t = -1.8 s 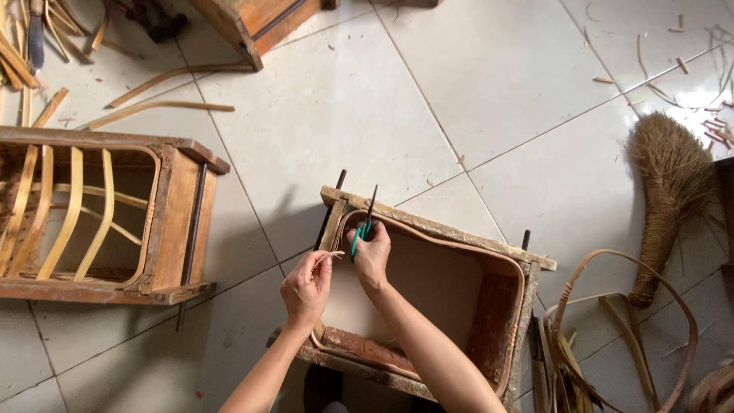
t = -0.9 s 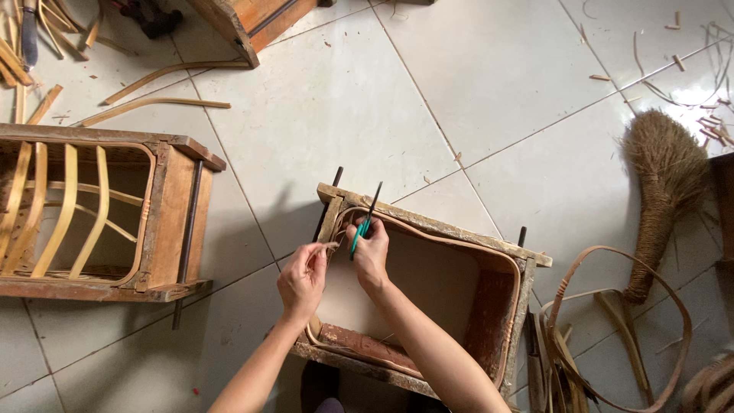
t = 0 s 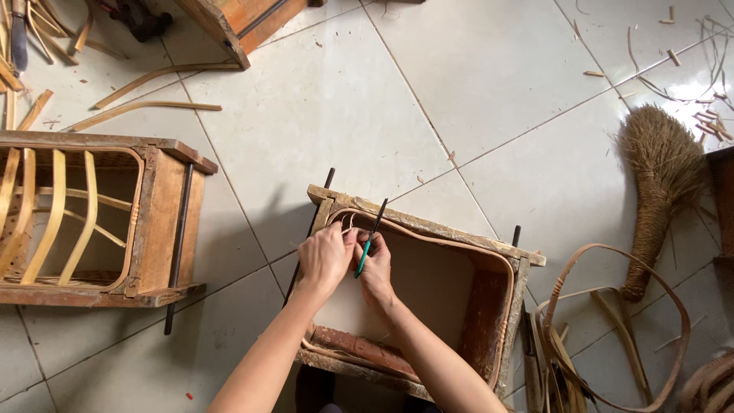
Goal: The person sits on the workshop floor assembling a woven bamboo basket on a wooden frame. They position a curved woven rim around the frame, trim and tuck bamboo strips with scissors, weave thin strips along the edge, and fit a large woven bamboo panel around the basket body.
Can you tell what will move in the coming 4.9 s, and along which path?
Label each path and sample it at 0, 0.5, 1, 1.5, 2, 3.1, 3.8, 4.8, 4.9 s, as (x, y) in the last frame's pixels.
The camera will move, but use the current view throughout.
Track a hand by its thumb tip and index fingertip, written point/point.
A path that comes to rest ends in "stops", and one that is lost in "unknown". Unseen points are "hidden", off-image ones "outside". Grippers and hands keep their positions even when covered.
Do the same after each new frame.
green-handled scissors: (369, 239) (400, 267) (413, 255) (419, 255) (418, 246) (418, 246) (406, 246) (349, 291) (342, 293)
bunch of thin bamboo trimmings: (343, 233) (353, 240) (355, 254) (348, 249) (347, 256) (341, 260) (344, 265) (376, 284) (377, 291)
left hand: (356, 231)/(339, 235) (351, 236)/(353, 235) (364, 250)/(360, 247) (371, 233)/(367, 230) (371, 254)/(378, 242) (373, 266)/(378, 249) (372, 262)/(377, 252) (371, 285)/(376, 286) (375, 288)/(380, 290)
right hand: (354, 240)/(361, 241) (389, 263)/(394, 265) (399, 253)/(427, 264) (405, 255)/(434, 264) (399, 248)/(433, 259) (404, 250)/(432, 251) (402, 256)/(427, 255) (346, 281)/(347, 256) (343, 283)/(344, 258)

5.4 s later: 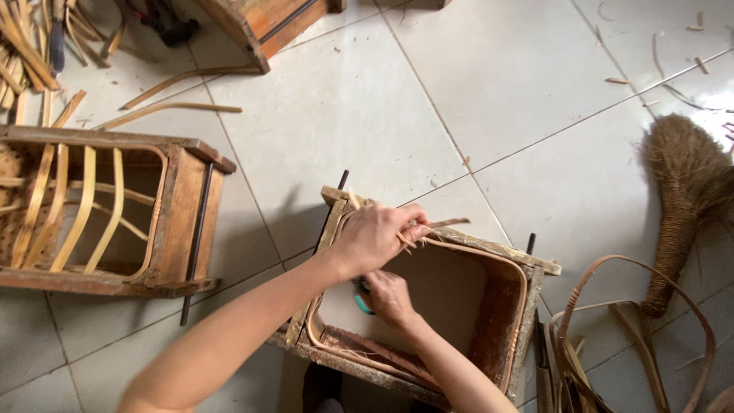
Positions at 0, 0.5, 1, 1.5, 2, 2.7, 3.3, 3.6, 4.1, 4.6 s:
green-handled scissors: (362, 294) (409, 296) (426, 389) outside (412, 396) (397, 388) (322, 351) (311, 350) (332, 352) (323, 345)
bunch of thin bamboo trimmings: (408, 233) (336, 291) (363, 337) (360, 350) (354, 350) (365, 327) (394, 309) (394, 312) (457, 281) (462, 278)
left hand: (417, 239)/(415, 236) (337, 295)/(328, 295) (353, 333)/(349, 334) (343, 362)/(346, 349) (333, 347)/(346, 345) (347, 328)/(352, 326) (375, 310)/(381, 309) (375, 312)/(382, 311) (444, 282)/(446, 282) (467, 277)/(470, 282)
right hand: (363, 286)/(363, 272) (397, 298)/(409, 298) (414, 398)/(421, 386) outside/(430, 403) (397, 407)/(430, 388) (383, 400)/(405, 396) (307, 356)/(304, 364) (288, 357)/(295, 363) (313, 355)/(315, 372) (311, 329)/(304, 344)

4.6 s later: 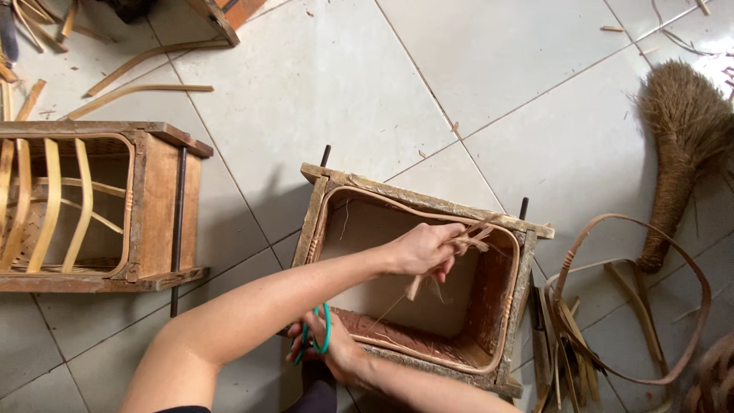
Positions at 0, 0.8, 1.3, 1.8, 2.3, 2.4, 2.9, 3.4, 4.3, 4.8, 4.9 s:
green-handled scissors: (318, 322) (436, 296) (334, 344) (323, 316) (326, 307) (324, 310) (451, 331) (474, 339) (418, 380) (476, 370) (472, 370)
bunch of thin bamboo trimmings: (454, 245) (330, 277) (368, 278) (371, 277) (373, 274) (374, 273) (378, 243) (383, 313) (415, 293) (394, 339) (393, 343)
left hand: (459, 244)/(463, 249) (329, 276)/(324, 277) (343, 280)/(342, 280) (352, 272)/(358, 278) (352, 269)/(360, 275) (352, 270)/(360, 276) (353, 254)/(366, 257) (381, 329)/(380, 335) (407, 311)/(406, 315) (380, 350)/(389, 349) (381, 352)/(391, 348)
right hand: (304, 308)/(299, 323) (424, 295)/(419, 304) (333, 328)/(320, 359) (314, 301)/(307, 329) (320, 289)/(310, 314) (320, 289)/(309, 314) (439, 326)/(418, 320) (471, 343)/(453, 351) (402, 388)/(420, 363) (457, 378)/(482, 371) (456, 378)/(480, 372)

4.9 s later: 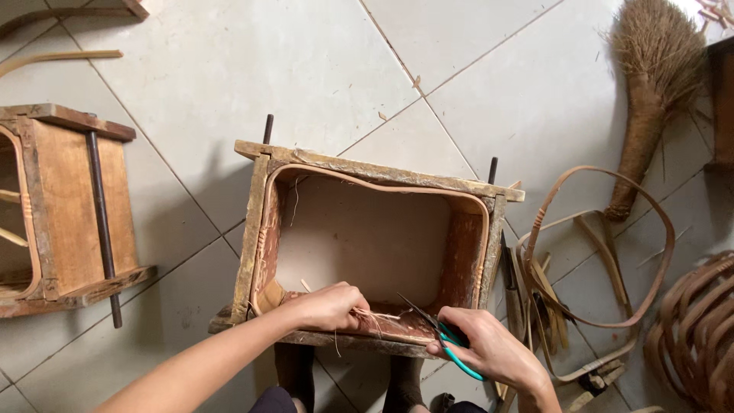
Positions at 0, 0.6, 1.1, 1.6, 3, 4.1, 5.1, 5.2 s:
green-handled scissors: (443, 335) (445, 359) (450, 364) (493, 333) (470, 410) (446, 374) (432, 373) (438, 375)
bunch of thin bamboo trimmings: (365, 313) (391, 300) (394, 290) (398, 272) (430, 337) (419, 311) (414, 295) (409, 291)
left hand: (353, 324)/(364, 319) (367, 303)/(381, 298) (389, 302)/(389, 301) (385, 288)/(391, 285) (426, 351)/(423, 339) (419, 338)/(414, 326) (400, 311)/(406, 308) (397, 301)/(401, 300)
right hand: (427, 345)/(451, 335) (426, 366)/(449, 355) (440, 379)/(466, 351) (478, 334)/(508, 332) outside/(475, 405) (431, 387)/(465, 364) (440, 383)/(448, 371) (443, 384)/(448, 372)

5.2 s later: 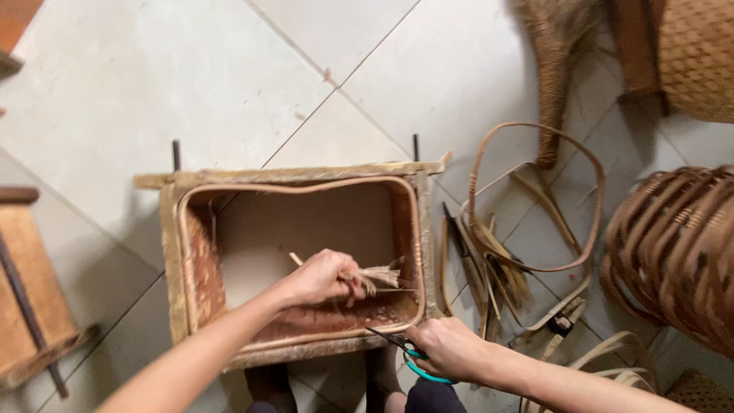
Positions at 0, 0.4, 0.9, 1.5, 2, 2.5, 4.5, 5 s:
green-handled scissors: (408, 349) (454, 332) (473, 305) hidden hidden hidden hidden hidden
bunch of thin bamboo trimmings: (369, 276) (536, 132) (500, 53) outside stops
left hand: (354, 289)/(358, 287) (488, 122)/(487, 120) unknown
right hand: (414, 356)/(418, 344) (435, 342)/(446, 341) (457, 315)/(456, 306) (470, 313)/(471, 306) (303, 330)/(306, 320) (303, 336)/(309, 327) unknown

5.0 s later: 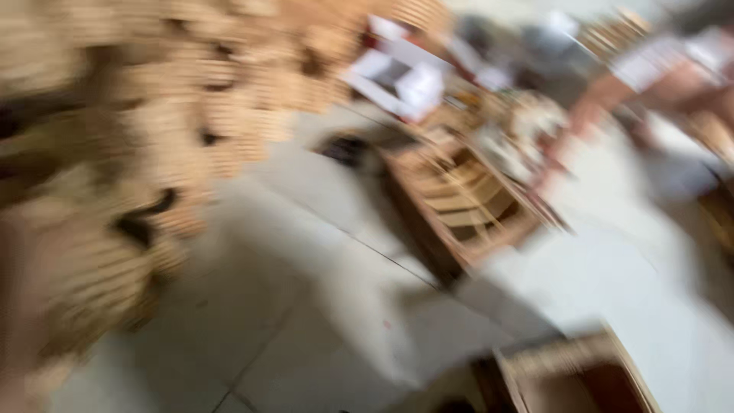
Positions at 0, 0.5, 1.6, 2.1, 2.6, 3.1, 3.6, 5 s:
woven bamboo panel loop: (75, 270) (294, 262) outside outside outside outside outside outside
left hand: (102, 168)/(88, 177) (361, 231)/(348, 214) outside outside outside outside outside outside/(582, 389)

